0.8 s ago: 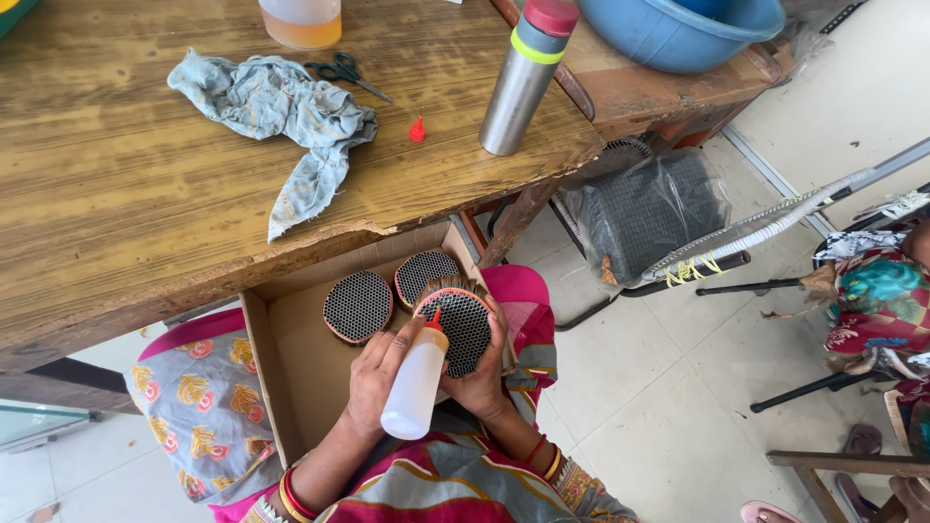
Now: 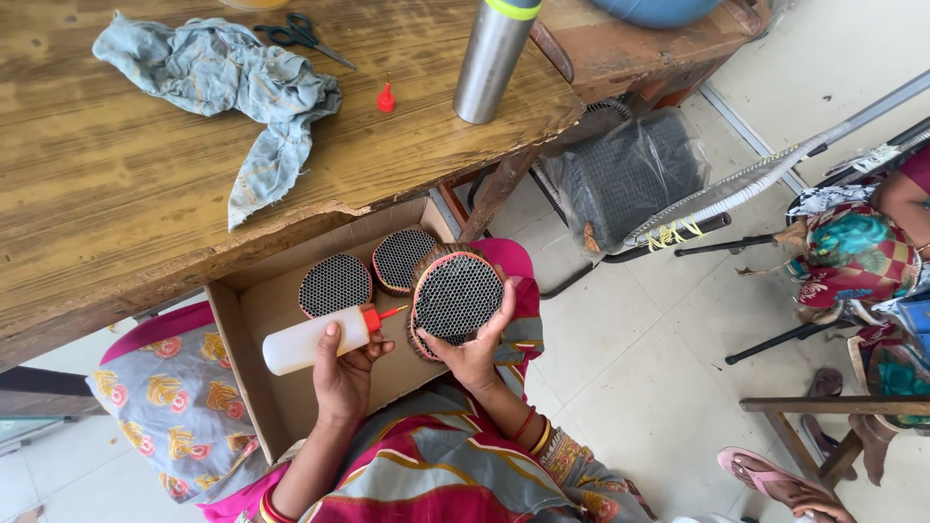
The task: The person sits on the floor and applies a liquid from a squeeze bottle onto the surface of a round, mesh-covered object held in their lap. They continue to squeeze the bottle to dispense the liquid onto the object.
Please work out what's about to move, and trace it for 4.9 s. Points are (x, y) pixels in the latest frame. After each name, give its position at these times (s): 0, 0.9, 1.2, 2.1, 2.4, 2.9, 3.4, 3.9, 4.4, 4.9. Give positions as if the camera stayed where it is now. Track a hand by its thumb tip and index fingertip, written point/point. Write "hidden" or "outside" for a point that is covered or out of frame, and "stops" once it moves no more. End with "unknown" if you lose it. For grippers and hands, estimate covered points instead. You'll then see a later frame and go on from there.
translucent squeeze bottle with red nozzle: (323, 338) (356, 373) (391, 388) (357, 388) (389, 388) (338, 375) (366, 367) (387, 371) (389, 377) (348, 376)
left hand: (330, 327)/(363, 311) (394, 360)/(385, 326) (422, 367)/(404, 328) (396, 366)/(387, 342) (417, 363)/(392, 324) (373, 358)/(367, 326) (402, 344)/(391, 318) (416, 348)/(387, 306) (415, 352)/(385, 309) (386, 352)/(377, 327)
right hand: (421, 334)/(507, 280) (420, 332)/(504, 282) (416, 336)/(502, 285) (412, 336)/(496, 281) (411, 338)/(495, 286) (416, 336)/(502, 286) (417, 341)/(499, 289) (410, 348)/(491, 290) (411, 349)/(491, 292) (416, 334)/(502, 282)

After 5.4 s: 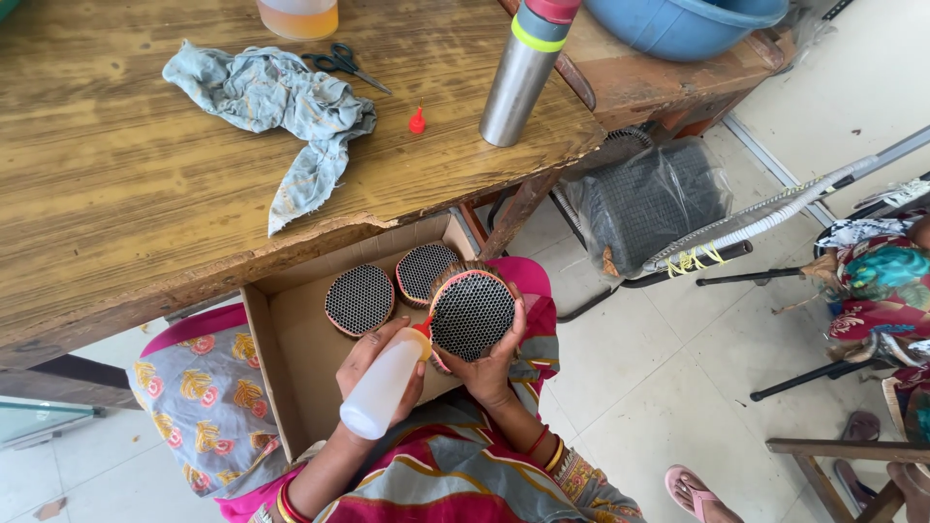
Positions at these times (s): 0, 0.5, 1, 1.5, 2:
translucent squeeze bottle with red nozzle: (385, 381) (414, 382) (405, 374) stops
left hand: (422, 361)/(406, 328) (434, 362)/(411, 316) (437, 352)/(418, 314) (442, 352)/(416, 308) (438, 353)/(418, 316)

